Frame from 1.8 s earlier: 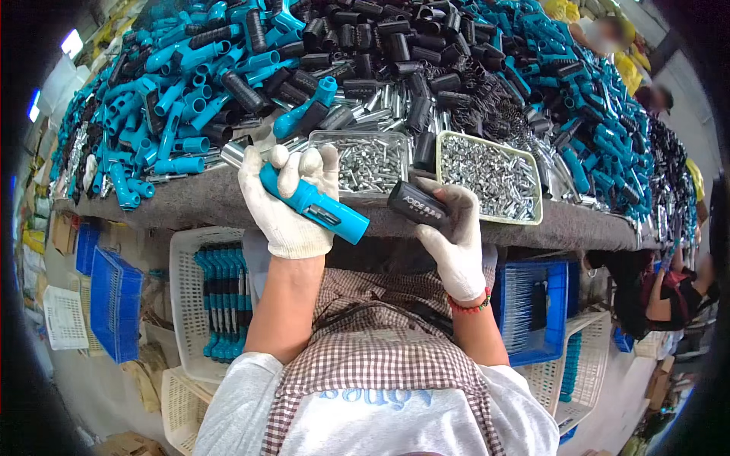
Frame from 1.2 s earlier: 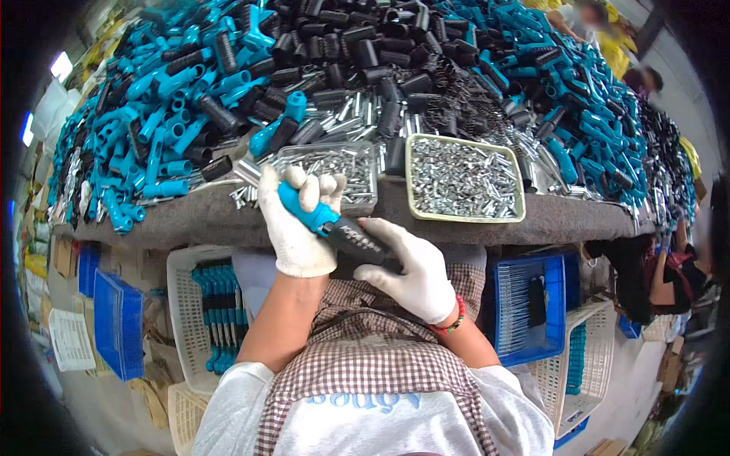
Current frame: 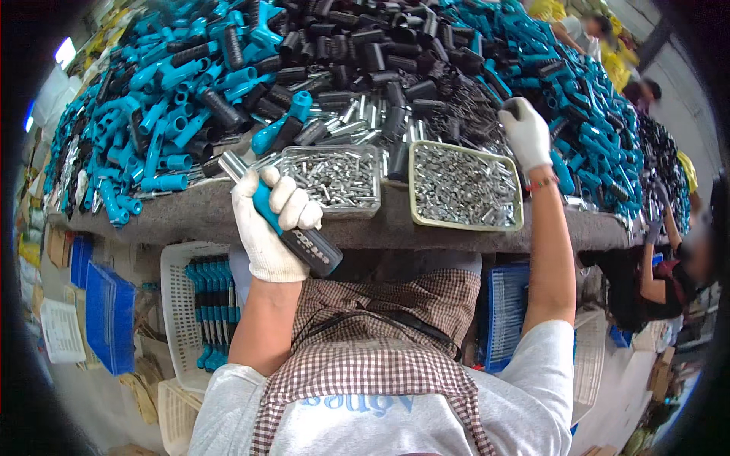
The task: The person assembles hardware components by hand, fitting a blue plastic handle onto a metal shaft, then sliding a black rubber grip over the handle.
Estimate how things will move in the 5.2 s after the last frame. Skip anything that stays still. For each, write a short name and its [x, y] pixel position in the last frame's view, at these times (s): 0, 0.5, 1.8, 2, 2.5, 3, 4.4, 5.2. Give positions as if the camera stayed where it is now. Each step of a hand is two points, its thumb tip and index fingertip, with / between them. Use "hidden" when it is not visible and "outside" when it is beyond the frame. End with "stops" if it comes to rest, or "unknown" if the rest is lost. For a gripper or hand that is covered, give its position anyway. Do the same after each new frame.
blue plastic sleeve with metal shaft: [267, 205] [212, 208] [201, 228] [210, 218] [233, 221] [215, 276] [344, 319] [332, 307]
black rubber grip: [313, 249] [257, 221] [238, 235] [250, 230] [281, 241] [277, 296] [362, 310] [370, 286]
coil spring: [501, 115] [297, 230] [275, 244] [293, 237] hidden hidden hidden hidden
blue pistol-shaped handle: hidden hidden [402, 74] [382, 248] [353, 268] [355, 312] [407, 313] [425, 281]
left hand: [247, 169]/[269, 181] [182, 188]/[197, 189] [179, 209]/[190, 210] [186, 198]/[199, 200] [213, 192]/[224, 197] [186, 286]/[209, 282] [338, 318]/[339, 281] [331, 306]/[326, 284]
right hand: [501, 112]/[507, 108] [306, 245]/[298, 222] [424, 99]/[427, 79] [381, 250]/[388, 182] [346, 290]/[346, 250] [344, 286]/[313, 267] [387, 243]/[374, 214] [409, 255]/[383, 227]

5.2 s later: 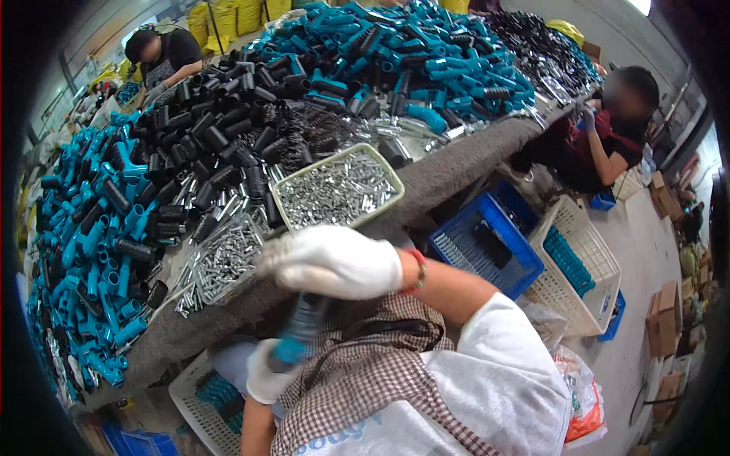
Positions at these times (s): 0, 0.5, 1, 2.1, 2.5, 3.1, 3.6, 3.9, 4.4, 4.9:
blue plastic sleeve with metal shaft: [285, 355] [250, 371] [171, 305] [294, 341] [292, 357] [294, 360] [293, 359] [289, 359] [277, 358] [274, 355]
black rubber grip: [303, 321] [264, 358] [228, 329] hidden hidden hidden [242, 386] [235, 380] [224, 371] [218, 371]
blue pistol-shaped handle: [316, 295] [288, 332] [285, 341] [246, 382] [237, 391] [223, 388] [209, 384] [208, 381] [181, 369] [170, 368]
metal nozzle tip: hidden hidden hidden [342, 179] [311, 309] [329, 318] [336, 319] [336, 319] [333, 331] [311, 338]
left hand: [300, 354]/[284, 340] [278, 367]/[261, 347] [159, 308]/[168, 265] [314, 344]/[293, 314] [315, 359]/[296, 331] [312, 358]/[293, 343] [306, 361]/[291, 343] [303, 361]/[290, 343] [295, 364]/[281, 351] [287, 356]/[275, 351]
right hand: [282, 284]/[261, 274] [306, 352]/[280, 312] [303, 363]/[263, 308] [346, 172]/[335, 165] [323, 315]/[303, 297] [336, 333]/[315, 315] [335, 335]/[334, 316] [338, 343]/[334, 315] [332, 353]/[344, 334] [308, 353]/[330, 347]

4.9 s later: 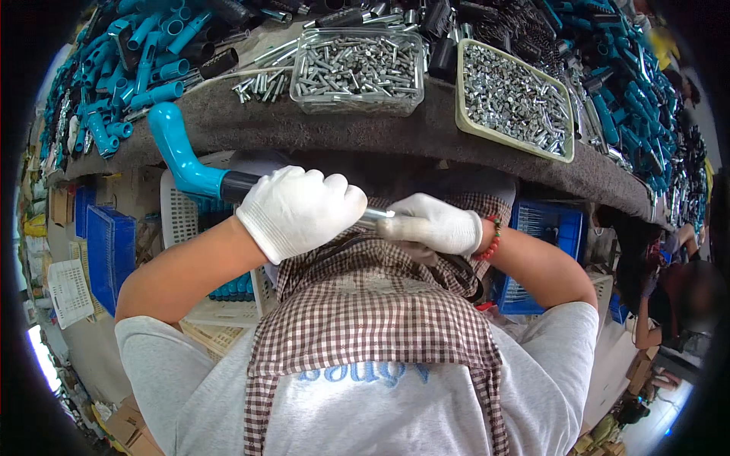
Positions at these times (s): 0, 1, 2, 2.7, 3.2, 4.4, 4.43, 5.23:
blue plastic sleeve with metal shaft: [325, 206] [297, 205] [315, 190] [306, 202] [305, 206] [408, 217] [407, 218] [392, 200]
black rubber grip: [242, 188] hidden [213, 159] [211, 171] [337, 221] hidden hidden hidden
blue pistol-shaped handle: [181, 156] [173, 188] [148, 125] [149, 130] [389, 245] [417, 218] [414, 217] [433, 214]
metal nozzle tip: [386, 217] hidden [383, 214] [375, 226] [258, 182] hidden hidden hidden
left hand: [338, 217]/[331, 204] [320, 203]/[310, 198] [327, 194]/[318, 192] [317, 202]/[309, 201] [284, 166]/[296, 186] [402, 205]/[409, 202] [399, 207]/[405, 204] [399, 175]/[395, 172]
right hand: [375, 233]/[394, 239] [352, 236]/[387, 200] [355, 243]/[385, 238] [347, 256]/[371, 248] [405, 256]/[391, 216] [398, 219]/[411, 210] [394, 218]/[409, 209] [374, 217]/[381, 208]

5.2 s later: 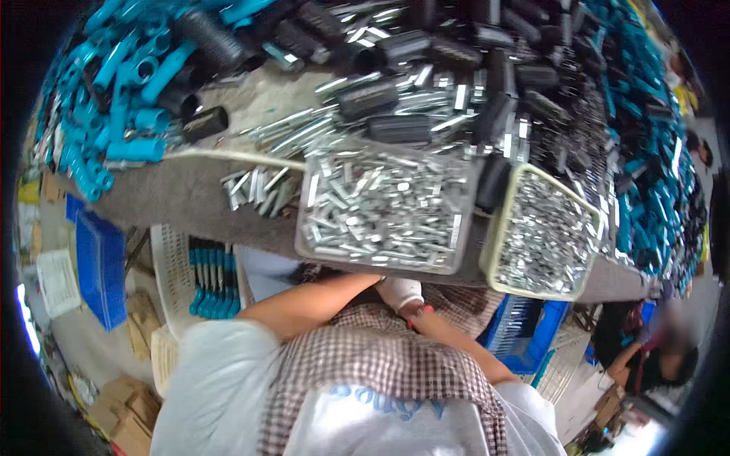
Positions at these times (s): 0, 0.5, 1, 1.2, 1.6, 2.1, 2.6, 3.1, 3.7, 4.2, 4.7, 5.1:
blue plastic sleeve with metal shaft: [394, 262] [385, 254] [232, 226] [166, 257] [217, 258] [219, 252] [207, 264] hidden hidden hidden hidden hidden
black rubber grip: hidden [409, 280] [253, 264] [188, 273] [218, 276] [220, 271] hidden hidden hidden hidden hidden hidden
blue pistol-shaped handle: [434, 294] [453, 309] [308, 303] [229, 291] [214, 304] hidden hidden hidden hidden hidden hidden hidden
metal nozzle tip: hidden [338, 242] [170, 225] [121, 250] [217, 231] hidden hidden hidden hidden hidden hidden hidden
slotted metal tube: hidden hidden hidden hidden hidden hidden hidden hidden [333, 65] [382, 334] [405, 317] [362, 300]
narrow metal inner tube: hidden hidden hidden hidden hidden hidden hidden hidden hidden [430, 344] [470, 331] [409, 328]
left hand: [405, 232]/[401, 225] [334, 209]/[341, 215] [249, 298]/[258, 258] [204, 280]/[199, 263] [218, 284]/[212, 275] [225, 285]/[220, 263] [187, 251]/[184, 250] [291, 115]/[295, 85] [338, 78]/[318, 58] [388, 340]/[394, 318] [410, 334]/[412, 307] [376, 310]/[383, 298]
right hand: [373, 273]/[381, 261] [446, 335]/[446, 305] [319, 321]/[316, 285] [302, 307]/[291, 282] [388, 272]/[388, 264] [365, 281]/[371, 272] [368, 287]/[377, 276] [351, 314]/[356, 302] [382, 306]/[387, 292] [407, 361]/[421, 298] [451, 339]/[455, 320] [401, 340]/[415, 323]

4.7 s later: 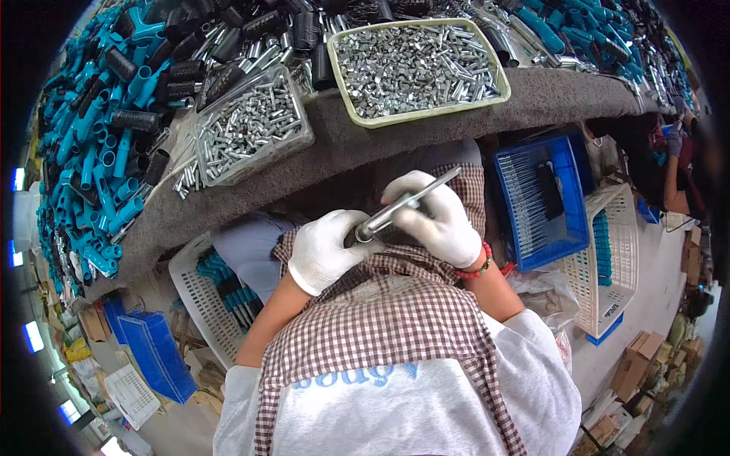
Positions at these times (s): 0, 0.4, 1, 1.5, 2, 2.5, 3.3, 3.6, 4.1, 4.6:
slotted metal tube: [364, 233] [325, 240] [330, 223] [364, 243] [337, 230] [350, 235] [353, 247] [352, 247] [349, 242] [341, 236]
narrow metal inner tube: [411, 201] [351, 231] [361, 221] [389, 229] [349, 210] [364, 214] [383, 225] [382, 225] [375, 219] [364, 218]
thin metal pin: hidden hidden hidden hidden hidden hidden [430, 192] [417, 197] [389, 210] [377, 208]
left hand: [379, 246]/[366, 220] [347, 245]/[344, 230] [348, 228]/[336, 202] [360, 250]/[357, 222] [339, 236]/[342, 236] [355, 239]/[358, 240] [368, 260]/[352, 235] [367, 262]/[352, 239] [361, 252]/[347, 235] [351, 246]/[336, 239]
right hand: [393, 218]/[387, 198] [352, 247]/[352, 223] [376, 238]/[383, 197] [396, 216]/[391, 205] [519, 208]/[519, 197] [523, 209]/[520, 201] [432, 197]/[441, 153] [412, 203]/[420, 167] [396, 204]/[378, 200] [413, 200]/[412, 180]

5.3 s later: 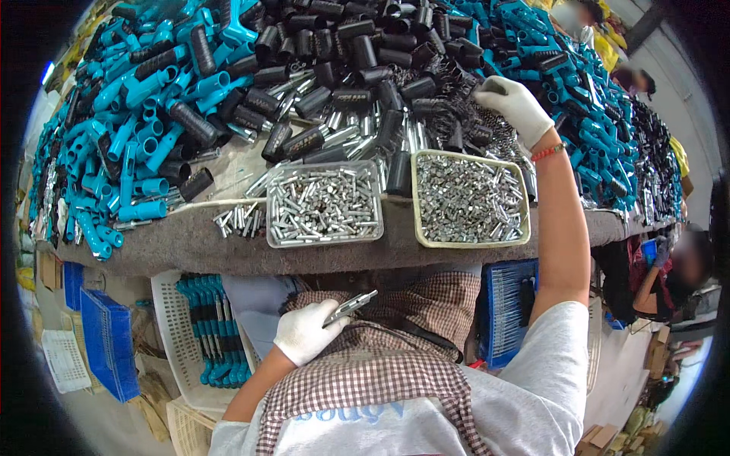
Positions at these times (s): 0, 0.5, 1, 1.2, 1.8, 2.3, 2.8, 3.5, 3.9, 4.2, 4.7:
slotted metal tube: [341, 311] [338, 307] [351, 317] [357, 321] [319, 323] [312, 316] [327, 305] [341, 311] [340, 319] hidden hidden
narrow metal inner tube: [360, 300] [360, 294] [374, 308] [379, 313] [333, 313] [326, 305] [350, 292] [363, 306] hidden hidden hidden
thin metal pin: [373, 293] [373, 287] [388, 303] [375, 304] [342, 306] [334, 299] [363, 284] hidden hidden hidden hidden
coil spring: [474, 98] [455, 206] [402, 299] [385, 310] [335, 311] [328, 303] [354, 290] [362, 306] hidden hidden hidden
blue plastic sleeve: hidden hidden hidden hidden [201, 91] [286, 132] [391, 324] [401, 296] [378, 315] [373, 322] [376, 315]
left hand: [348, 322]/[333, 317] [344, 319]/[331, 310] [350, 334]/[338, 315] [358, 334]/[349, 308] [322, 334]/[310, 327] [312, 327]/[302, 320] [332, 318]/[318, 304] [339, 327]/[329, 308] [351, 336]/[355, 291] [359, 343]/[355, 300] [363, 337]/[358, 308]
right hand: [477, 90]/[478, 92] [457, 211]/[452, 184] [419, 297]/[417, 281] [393, 312]/[391, 294] [225, 107]/[212, 98] [318, 134]/[292, 93] [384, 351]/[382, 328] [416, 305]/[407, 283] [391, 325]/[389, 301] [388, 332]/[386, 309] [443, 274]/[450, 254]

